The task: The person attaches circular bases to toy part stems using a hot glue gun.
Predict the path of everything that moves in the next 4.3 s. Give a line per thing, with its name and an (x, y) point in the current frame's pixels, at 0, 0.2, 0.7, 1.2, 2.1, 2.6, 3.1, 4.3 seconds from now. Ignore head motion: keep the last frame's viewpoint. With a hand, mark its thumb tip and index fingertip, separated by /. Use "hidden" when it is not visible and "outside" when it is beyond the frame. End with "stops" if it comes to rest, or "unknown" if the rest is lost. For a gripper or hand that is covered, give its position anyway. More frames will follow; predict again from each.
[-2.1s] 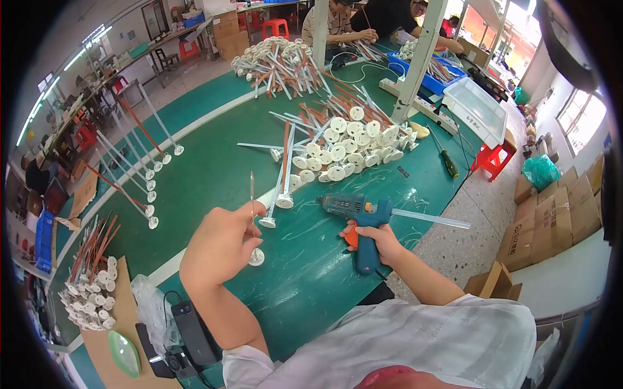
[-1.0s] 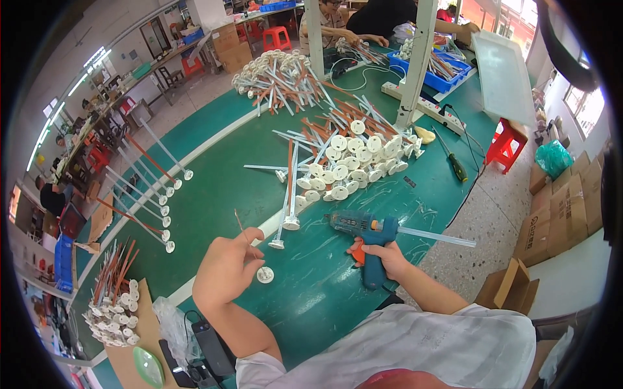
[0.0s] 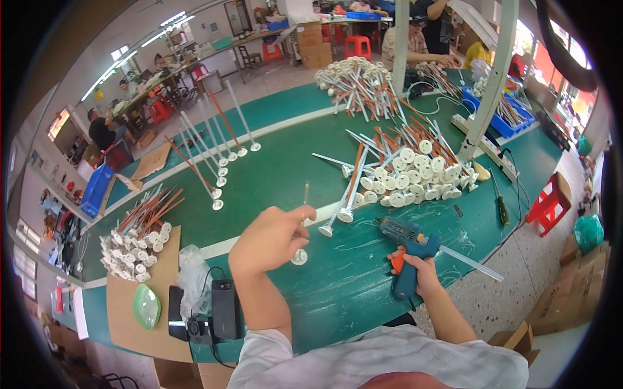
blue hot glue gun: (414, 249) (414, 246) (413, 245) (399, 247) (368, 249) (364, 252) stops
LED strip with round white base: (305, 219) (312, 218) (309, 221) (255, 229) (247, 239) (250, 244) (248, 242) (264, 231)
left hand: (304, 239)/(313, 218) (310, 240)/(319, 218) (307, 242)/(315, 221) (286, 240)/(288, 216) (300, 274)/(298, 254) (305, 263)/(299, 245) (306, 264)/(302, 247) (298, 259)/(287, 234)
right hand: (407, 256)/(404, 248) (408, 255)/(404, 247) (408, 254)/(404, 246) (398, 271)/(383, 253) (377, 268)/(356, 258) (362, 271)/(357, 264) stops

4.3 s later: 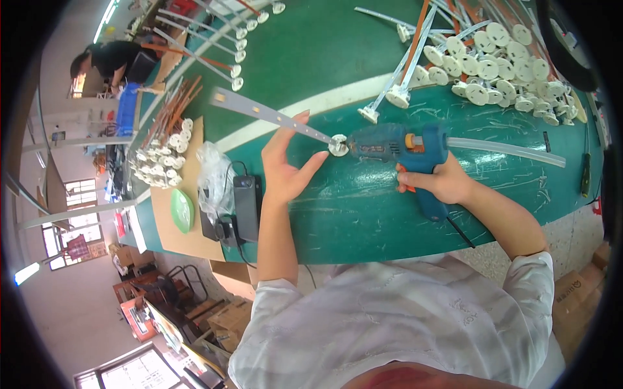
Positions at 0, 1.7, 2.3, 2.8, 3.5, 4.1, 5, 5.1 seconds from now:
blue hot glue gun: (411, 154) (407, 174) (404, 174) (405, 170) (402, 164) (403, 160) (403, 168) (402, 167)
LED strip with round white base: (277, 118) (247, 163) (238, 157) (242, 142) (257, 118) (244, 122) (216, 10) (215, 11)
left hand: (326, 151)/(310, 119) (310, 160)/(299, 163) (312, 159)/(303, 163) (313, 157)/(304, 162) (309, 146)/(300, 154) (294, 141)/(285, 131) (237, 13)/(233, 16) (236, 15)/(232, 18)
right hand: (405, 182)/(402, 165) (398, 206)/(398, 196) (396, 205)/(397, 194) (397, 199)/(397, 186) (394, 189)/(391, 172) (399, 186)/(391, 170) (404, 199)/(399, 190) (404, 200)/(399, 190)

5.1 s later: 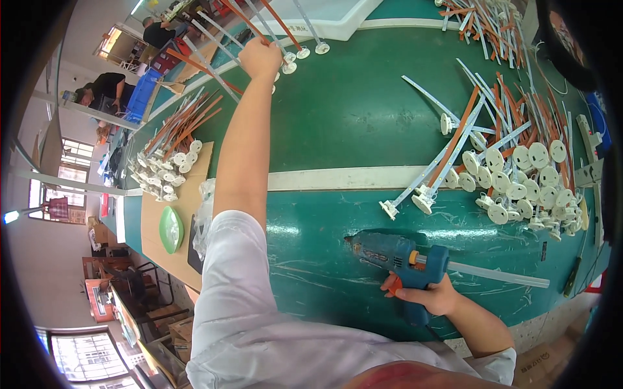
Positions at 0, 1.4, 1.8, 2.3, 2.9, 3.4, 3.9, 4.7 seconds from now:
blue hot glue gun: (405, 264) (406, 248) (412, 239) (414, 237) (415, 235) (420, 227) (421, 243) (400, 251)
left hand: (277, 44)/(272, 46) (298, 195)/(300, 208) (310, 193)/(308, 202) (311, 189)/(310, 193) (314, 187)/(310, 191) (315, 186)/(313, 194) (317, 195)/(314, 205) (430, 149)/(421, 142)
right hand: (399, 294)/(396, 284) (394, 265)/(393, 248) (403, 257)/(400, 242) (406, 252)/(403, 238) (406, 250)/(401, 234) (414, 246)/(408, 229) (417, 266)/(408, 242) (388, 278)/(390, 241)

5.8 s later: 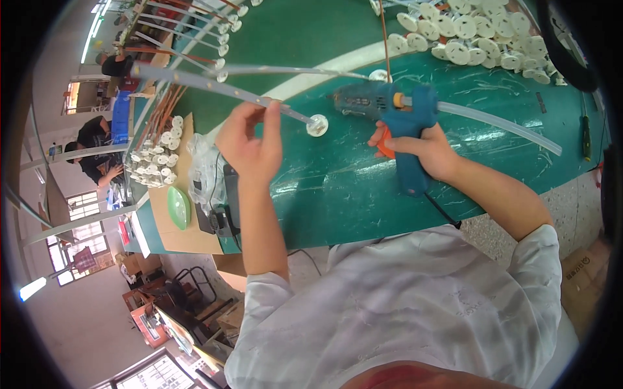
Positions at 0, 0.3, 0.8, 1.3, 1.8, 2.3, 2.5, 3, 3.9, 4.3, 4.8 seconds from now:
blue hot glue gun: (399, 117) (411, 107) (411, 104) (406, 131) (401, 130) (401, 130) (402, 130) (401, 132) (398, 132) (399, 139) (399, 137)
LED strip with round white base: (238, 93) (236, 111) (236, 135) (245, 110) (233, 114) (237, 113) (235, 118) (237, 119) (276, 88) (235, 140) (258, 103)
LED strip with round white base: (297, 70) (426, 20) stops
left hand: (275, 103)/(271, 100) (305, 121)/(297, 108) (330, 137)/(314, 100) (334, 130)/(306, 95) (336, 131)/(296, 88) (337, 132)/(299, 86) (337, 132)/(300, 87) (335, 133)/(298, 87) (323, 129)/(314, 92) (295, 121)/(287, 115) (314, 115)/(305, 115)
right hand: (391, 143)/(380, 122) (406, 133)/(392, 111) (413, 131)/(395, 113) (405, 167)/(392, 144) (396, 165)/(387, 145) (394, 159)/(388, 148) (393, 159)/(388, 148) (393, 163)/(388, 149) (390, 162)/(386, 145) (392, 173)/(386, 154) (390, 168)/(387, 154)

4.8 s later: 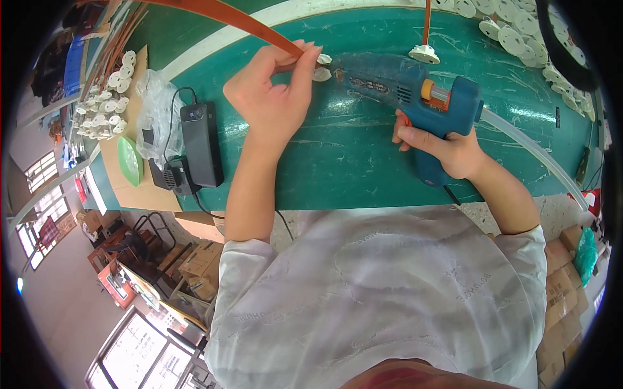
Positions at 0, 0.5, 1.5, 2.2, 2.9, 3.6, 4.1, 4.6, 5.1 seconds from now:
blue hot glue gun: (421, 100) (423, 99) (421, 101) (417, 101) (402, 105) (406, 102) stops
LED strip with round white base: (243, 21) hidden hidden (201, 19) hidden hidden hidden hidden hidden
LED strip with round white base: (427, 23) (427, 23) (427, 23) (427, 23) (427, 23) (427, 23) outside outside (391, 24)
LED strip with round white base: hidden hidden hidden hidden outside outside outside (434, 8) outside
right hand: (404, 134)/(400, 115) (405, 130)/(405, 118) (407, 133)/(403, 118) (405, 137)/(407, 120) (401, 144)/(409, 125) (403, 141)/(406, 125) (399, 129)/(397, 101) (400, 130)/(399, 110) (401, 133)/(395, 96)

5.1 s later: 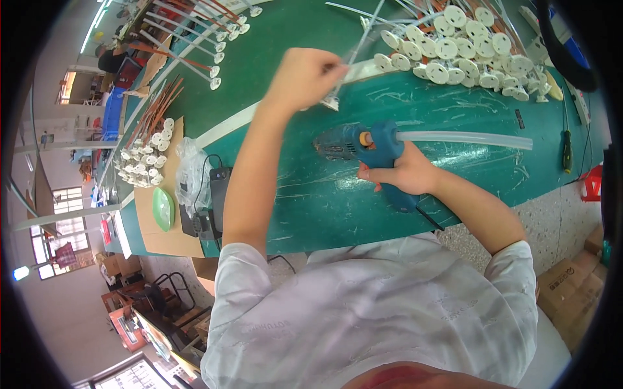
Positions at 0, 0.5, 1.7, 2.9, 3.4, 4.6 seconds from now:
blue hot glue gun: (370, 149) (379, 145) (374, 152) (374, 153) (373, 154) (380, 159)
LED strip with round white base: (336, 66) (221, 126) (229, 142) (217, 130) (217, 123) (227, 123)
left hand: (347, 69)/(341, 67) (265, 129)/(263, 129) (279, 138)/(274, 139) (283, 142)/(274, 126) (280, 131)/(270, 125) (293, 136)/(287, 130)
right hand: (367, 176)/(362, 149) (374, 176)/(369, 155) (369, 182)/(366, 169) (368, 181)/(365, 165) (367, 177)/(364, 163) (374, 186)/(371, 178)

